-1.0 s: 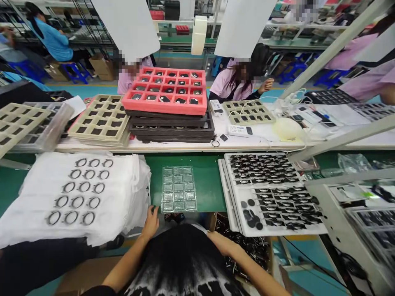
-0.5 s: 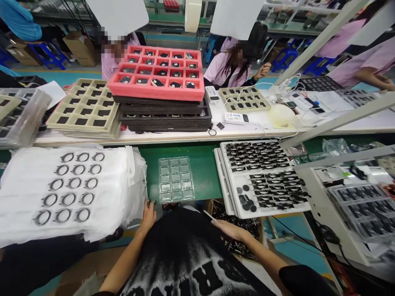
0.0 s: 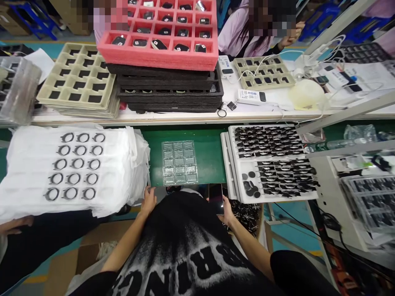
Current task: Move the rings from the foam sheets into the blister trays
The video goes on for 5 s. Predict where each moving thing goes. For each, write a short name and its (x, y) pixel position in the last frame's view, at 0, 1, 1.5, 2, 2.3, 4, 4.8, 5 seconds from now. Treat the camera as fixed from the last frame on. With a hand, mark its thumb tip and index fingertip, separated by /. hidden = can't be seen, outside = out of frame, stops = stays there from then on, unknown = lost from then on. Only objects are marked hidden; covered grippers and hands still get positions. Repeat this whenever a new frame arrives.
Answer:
smartphone: (215, 199) (212, 209) hidden hidden hidden hidden hidden hidden
black ring: (97, 150) (97, 150) (97, 150) (97, 150) (97, 150) (104, 152) (177, 147) (177, 148)
black ring: (94, 164) (94, 164) (94, 164) (94, 164) (94, 164) hidden (166, 149) (167, 150)
left hand: (153, 196)/(155, 188) (153, 203)/(155, 194) (159, 205)/(162, 197) (130, 214)/(136, 205) (84, 212)/(89, 203) unknown
right hand: (219, 194)/(207, 198) (208, 214)/(202, 210) unknown

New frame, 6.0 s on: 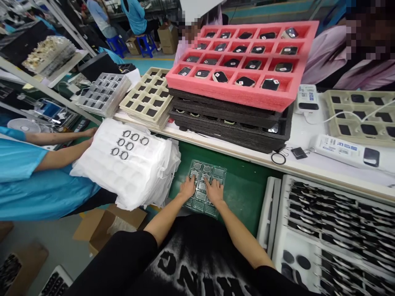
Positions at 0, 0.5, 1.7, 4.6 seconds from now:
black ring: (144, 141) (144, 141) (155, 160) hidden
left hand: (194, 186)/(195, 177) (173, 208)/(179, 204) (141, 153)/(143, 147) unknown
right hand: (208, 188)/(205, 178) (188, 182)/(191, 170) (152, 164)/(153, 163) (209, 215)/(213, 203)

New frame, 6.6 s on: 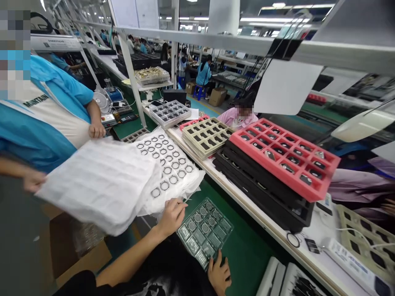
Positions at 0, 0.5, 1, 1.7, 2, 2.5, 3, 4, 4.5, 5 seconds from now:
black ring: (156, 192) (156, 192) (156, 192) (154, 193) (150, 182) (151, 184) (187, 205) (189, 232) stops
black ring: (165, 185) (165, 185) (165, 185) (164, 189) (171, 179) (173, 179) (211, 227) (198, 245) hidden hidden
left hand: (183, 207)/(189, 205) (174, 203)/(178, 191) (171, 204)/(174, 196) (157, 195)/(156, 196) (153, 184)/(151, 185) (151, 188)/(151, 187) (186, 208)/(182, 208) (192, 232)/(188, 234) (210, 265)/(208, 260) (204, 261)/(209, 259)

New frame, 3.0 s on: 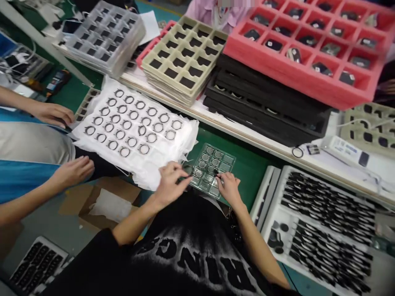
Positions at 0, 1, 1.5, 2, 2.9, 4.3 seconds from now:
black ring: (188, 170) (197, 181) (195, 179) (195, 179) hidden hidden
black ring: (217, 175) (208, 187) hidden hidden hidden hidden
black ring: (144, 149) (144, 149) (144, 149) (144, 149) (146, 147) (222, 169)
black ring: (170, 135) (170, 135) (170, 135) (170, 135) (168, 139) (228, 176)
left hand: (189, 175)/(184, 176) (200, 182)/(197, 183) (221, 195)/(219, 191) (217, 195)/(219, 192) (144, 148)/(144, 150) (222, 171)/(220, 172)
right hand: (216, 178)/(214, 177) (206, 189)/(205, 187) (225, 203)/(222, 198) (227, 197)/(225, 190) (167, 140)/(169, 142) (228, 179)/(225, 180)

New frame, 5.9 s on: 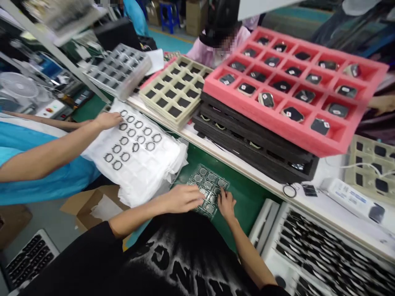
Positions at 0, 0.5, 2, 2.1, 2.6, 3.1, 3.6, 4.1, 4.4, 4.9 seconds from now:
beige compartment tray: (176, 87) (173, 88) (208, 199) (205, 194) stops
black ring: (150, 146) (150, 146) (150, 146) (150, 146) (150, 146) (150, 146) (150, 148) (156, 138) (156, 137) (198, 186)
black ring: (136, 147) (136, 147) (136, 147) (136, 147) (136, 147) (136, 147) (135, 148) (140, 140) (133, 138) (181, 200)
black ring: (157, 138) (157, 138) (157, 138) (157, 138) (157, 138) (157, 138) (157, 138) (155, 138) (154, 137) (197, 188)
left hand: (198, 200)/(204, 198) (178, 119)/(175, 119) (186, 194)/(190, 182) (185, 191)/(189, 180) (186, 187)/(187, 178) (143, 175)/(150, 174) (137, 149)/(137, 151) (139, 146)/(138, 146) (106, 139)/(95, 145) (178, 200)/(172, 202)
right hand: (219, 194)/(219, 186) (171, 133)/(182, 116) (219, 217)/(217, 212) (216, 212)/(217, 210) (215, 207)/(220, 204) (174, 181)/(178, 169) (148, 153)/(149, 153) (156, 142)/(156, 145) (154, 139)/(154, 140) (196, 190)/(194, 188)

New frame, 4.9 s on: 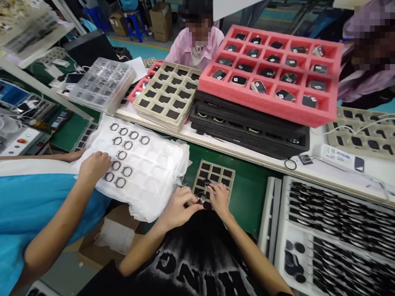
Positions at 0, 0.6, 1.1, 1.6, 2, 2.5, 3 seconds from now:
black ring: (208, 183) (216, 170) (218, 171) (218, 171) (218, 171) (218, 171) hidden
black ring: (201, 200) (206, 167) (207, 168) (207, 168) (207, 168) (207, 168) hidden
black ring: (210, 185) (221, 172) (218, 178) (214, 180) (205, 191) hidden hidden
black ring: (109, 177) (109, 177) (109, 177) (109, 177) (109, 177) (109, 177) (105, 185)
left hand: (199, 201)/(193, 205) (208, 170)/(206, 172) (206, 177)/(205, 180) unknown
right hand: (209, 187)/(206, 185) (219, 173)/(216, 173) (217, 183)/(215, 181) (215, 188)/(215, 179) (167, 177)/(164, 171) (127, 181)/(130, 180) (146, 146)/(147, 147)

